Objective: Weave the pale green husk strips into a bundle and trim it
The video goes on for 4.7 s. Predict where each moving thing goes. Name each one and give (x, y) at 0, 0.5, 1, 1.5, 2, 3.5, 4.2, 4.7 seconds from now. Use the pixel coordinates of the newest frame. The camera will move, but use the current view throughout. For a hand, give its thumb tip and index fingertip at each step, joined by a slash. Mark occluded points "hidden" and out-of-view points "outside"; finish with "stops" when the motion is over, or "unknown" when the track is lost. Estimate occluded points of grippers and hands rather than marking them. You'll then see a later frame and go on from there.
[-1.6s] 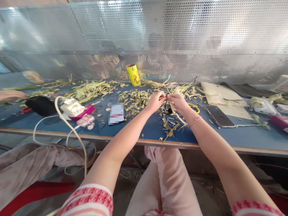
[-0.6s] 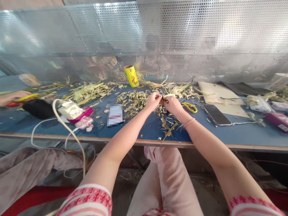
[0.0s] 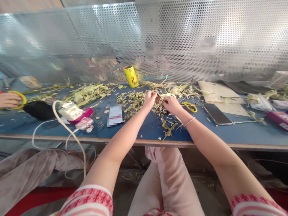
small pale green husk bundle: (157, 96) (155, 97) (153, 100) (151, 102) (158, 100) (162, 99) stops
thin black cord: (161, 99) (160, 99) (160, 101) (160, 103) (160, 105) (163, 102) stops
left hand: (156, 93)/(155, 94) (156, 93)/(153, 94) (155, 94)/(152, 95) (154, 97)/(150, 97) (159, 96)/(157, 98) (164, 96)/(161, 102) (164, 99)/(162, 100) (165, 101)/(163, 102)
right hand: (164, 102)/(163, 105) (166, 102)/(166, 105) (161, 106)/(165, 109) (159, 111)/(162, 115) (162, 105)/(163, 109) (163, 101)/(162, 100) (165, 100)/(164, 99) (164, 98)/(164, 98)

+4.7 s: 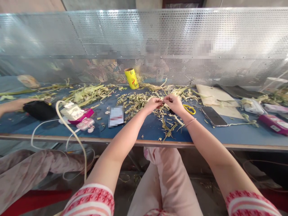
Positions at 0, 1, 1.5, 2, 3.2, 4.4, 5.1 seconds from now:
left hand: (165, 103)/(163, 104) (163, 100)/(162, 102) (163, 100)/(162, 102) (163, 99)/(162, 101) (162, 99)/(161, 98) (161, 100)/(161, 99) (155, 101)/(155, 102)
right hand: (164, 100)/(164, 100) (164, 102)/(164, 102) (166, 103)/(163, 101) (165, 101)/(164, 102) (165, 96)/(165, 103) (164, 105)/(164, 106) (163, 100)/(171, 104)

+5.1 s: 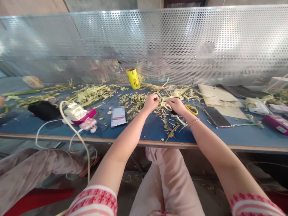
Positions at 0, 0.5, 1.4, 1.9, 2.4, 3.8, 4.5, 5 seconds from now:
thin black cord: hidden hidden hidden (167, 111) hidden hidden hidden (157, 108)
right hand: (165, 100)/(173, 104) (160, 104)/(171, 107) (158, 106)/(167, 111) (164, 101)/(164, 106) (163, 101)/(168, 107) (157, 110)/(163, 116) (159, 111)/(166, 115) unknown

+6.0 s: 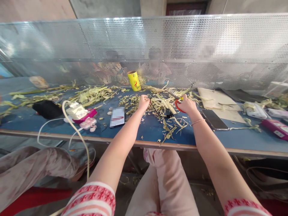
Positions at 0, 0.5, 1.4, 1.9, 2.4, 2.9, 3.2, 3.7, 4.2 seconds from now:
scissors with red and yellow handles: (177, 100) (167, 104) (165, 105) stops
left hand: (149, 100)/(147, 96) (149, 99)/(146, 95) (150, 98)/(147, 94) (154, 98)/(151, 95) stops
right hand: (175, 101)/(182, 98) (165, 106)/(171, 102) (161, 108)/(167, 104) (160, 107)/(164, 106) (159, 107)/(162, 109) (160, 108)/(163, 108) stops

